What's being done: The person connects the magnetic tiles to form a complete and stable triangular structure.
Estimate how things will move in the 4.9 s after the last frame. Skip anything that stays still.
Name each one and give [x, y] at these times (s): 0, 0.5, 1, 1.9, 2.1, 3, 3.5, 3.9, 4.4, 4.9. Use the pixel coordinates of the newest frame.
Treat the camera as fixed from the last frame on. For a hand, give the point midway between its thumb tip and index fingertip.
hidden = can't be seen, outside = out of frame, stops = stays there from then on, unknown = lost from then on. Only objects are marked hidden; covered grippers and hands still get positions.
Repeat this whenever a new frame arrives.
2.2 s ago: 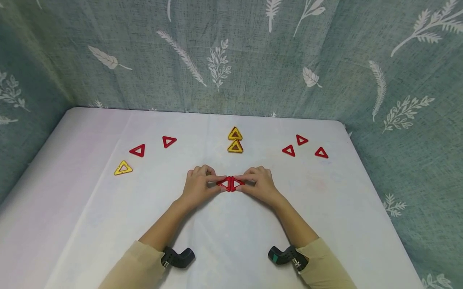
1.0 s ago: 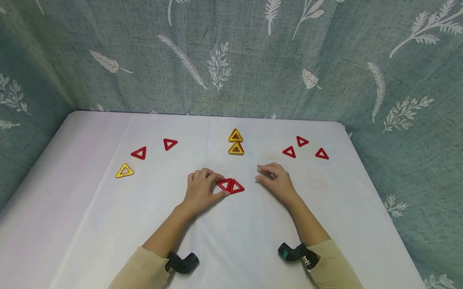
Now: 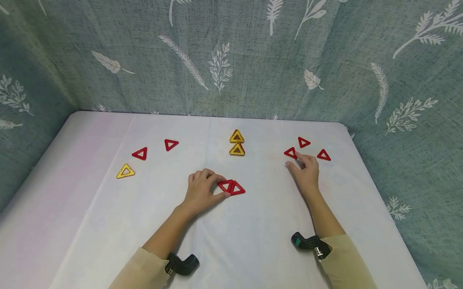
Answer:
red and yellow triangular magnetic tile: [291, 153] [291, 152] [283, 159] [260, 176] [258, 180] [247, 188] [246, 187] [245, 186] stops
right hand: [284, 157] [283, 151] [274, 157] [252, 177] [249, 179] [238, 188] [240, 186] [252, 182] [269, 177] [284, 173]

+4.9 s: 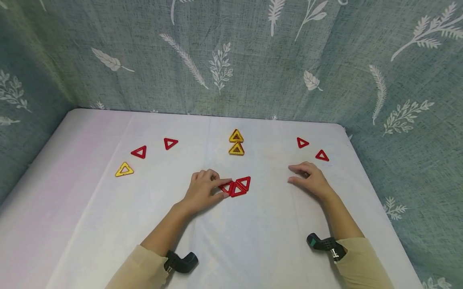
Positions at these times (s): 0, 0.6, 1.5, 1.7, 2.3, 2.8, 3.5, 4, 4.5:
red and yellow triangular magnetic tile: [245, 182] [242, 181] [240, 180] [239, 179] [237, 177] stops
red and yellow triangular magnetic tile: [322, 156] [322, 156] [321, 158] [320, 159] [311, 166] [303, 171] [296, 178] [285, 182] [274, 185]
right hand: [283, 173] [305, 162] [312, 156] [310, 158] [301, 163] [296, 169] [289, 176] [277, 182] [266, 185]

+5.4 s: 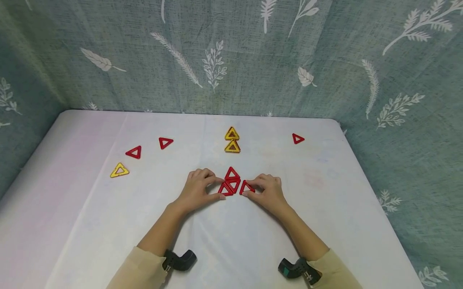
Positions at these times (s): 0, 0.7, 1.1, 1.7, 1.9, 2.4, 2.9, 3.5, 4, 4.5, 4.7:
red and yellow triangular magnetic tile: [225, 189] [225, 191] [225, 196] [227, 199] stops
red and yellow triangular magnetic tile: [232, 174] [231, 176] [231, 178] [228, 181] [227, 181] [226, 182] [225, 183] [227, 184] [228, 185] stops
red and yellow triangular magnetic tile: [247, 189] [244, 189] [245, 190] [244, 189] [244, 187] [243, 187] [242, 185] [240, 185] stops
left hand: [219, 189] [219, 190] [218, 181] [219, 179] [218, 180] [217, 182] [217, 183] [217, 185] [221, 188] stops

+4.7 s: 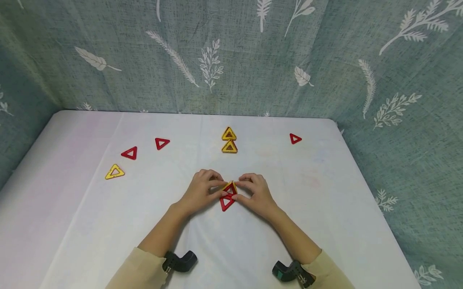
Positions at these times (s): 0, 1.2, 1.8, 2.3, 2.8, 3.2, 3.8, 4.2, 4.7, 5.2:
red and yellow triangular magnetic tile: [226, 202] [231, 200] [235, 192] [236, 192] [236, 190] [231, 189] [232, 187] [232, 179] [233, 169] [233, 161]
red and yellow triangular magnetic tile: [226, 187] [221, 189] [222, 193] [222, 191] [223, 190] [224, 192] [226, 190] [227, 182] [228, 172] [229, 163]
red and yellow triangular magnetic tile: [234, 187] [228, 187] [223, 186] [224, 185] [224, 185] [226, 185] [227, 184] [224, 178] [225, 168] [226, 160]
left hand: [221, 189] [217, 191] [217, 191] [216, 190] [216, 190] [216, 190] [215, 188] [215, 182] [217, 172] [216, 163]
right hand: [228, 190] [227, 198] [233, 192] [233, 192] [232, 191] [225, 189] [226, 189] [227, 183] [228, 173] [228, 164]

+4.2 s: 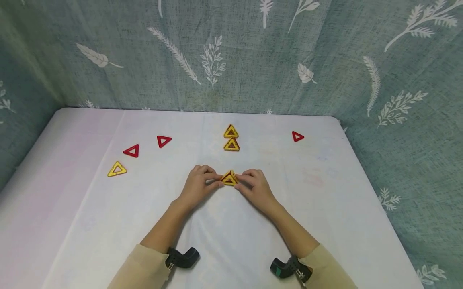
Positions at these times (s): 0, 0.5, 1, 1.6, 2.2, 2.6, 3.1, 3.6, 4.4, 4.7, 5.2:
red and yellow triangular magnetic tile: [234, 177] [234, 167] [235, 159] stops
red and yellow triangular magnetic tile: [229, 180] [230, 170] [231, 161] stops
red and yellow triangular magnetic tile: [226, 176] [227, 166] [228, 157] stops
red triangular magnetic tile: [297, 136] [297, 136] [297, 136] [297, 136] [297, 136] [297, 136] [297, 136] [297, 137] [295, 139] [294, 143] [290, 148]
yellow triangular magnetic tile: [117, 169] [117, 169] [117, 169] [117, 169] [117, 169] [117, 169] [117, 169] [116, 170] [121, 173] [125, 174] [134, 178]
left hand: [217, 180] [219, 170] [218, 161] [209, 165] [191, 169] [174, 171] [149, 168] [114, 169] [112, 173] [116, 174] [126, 179]
right hand: [229, 181] [230, 171] [230, 162] [239, 163] [258, 160] [270, 153] [284, 143] [291, 137] [289, 141] [288, 144] [285, 149]

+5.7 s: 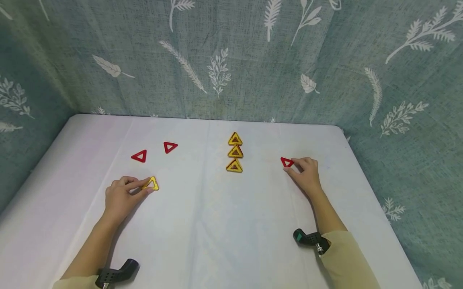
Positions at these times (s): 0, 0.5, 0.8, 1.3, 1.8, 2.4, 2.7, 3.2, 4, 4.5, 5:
red triangular magnetic tile: [287, 162] [281, 173] [280, 175] [274, 180] [267, 185] [251, 194] [244, 197] [240, 200] [240, 199] [244, 199] [244, 198]
yellow triangular magnetic tile: [151, 185] [165, 188] [175, 189] [192, 187] [204, 191] [216, 196] [224, 199] [229, 201] [229, 203] [233, 202] [233, 202]
left hand: [144, 185] [158, 188] [169, 189] [186, 187] [198, 190] [211, 196] [218, 199] [223, 200] [223, 203] [210, 192] [180, 186]
right hand: [282, 164] [276, 174] [275, 178] [271, 180] [264, 185] [248, 193] [242, 196] [237, 200] [230, 203] stops

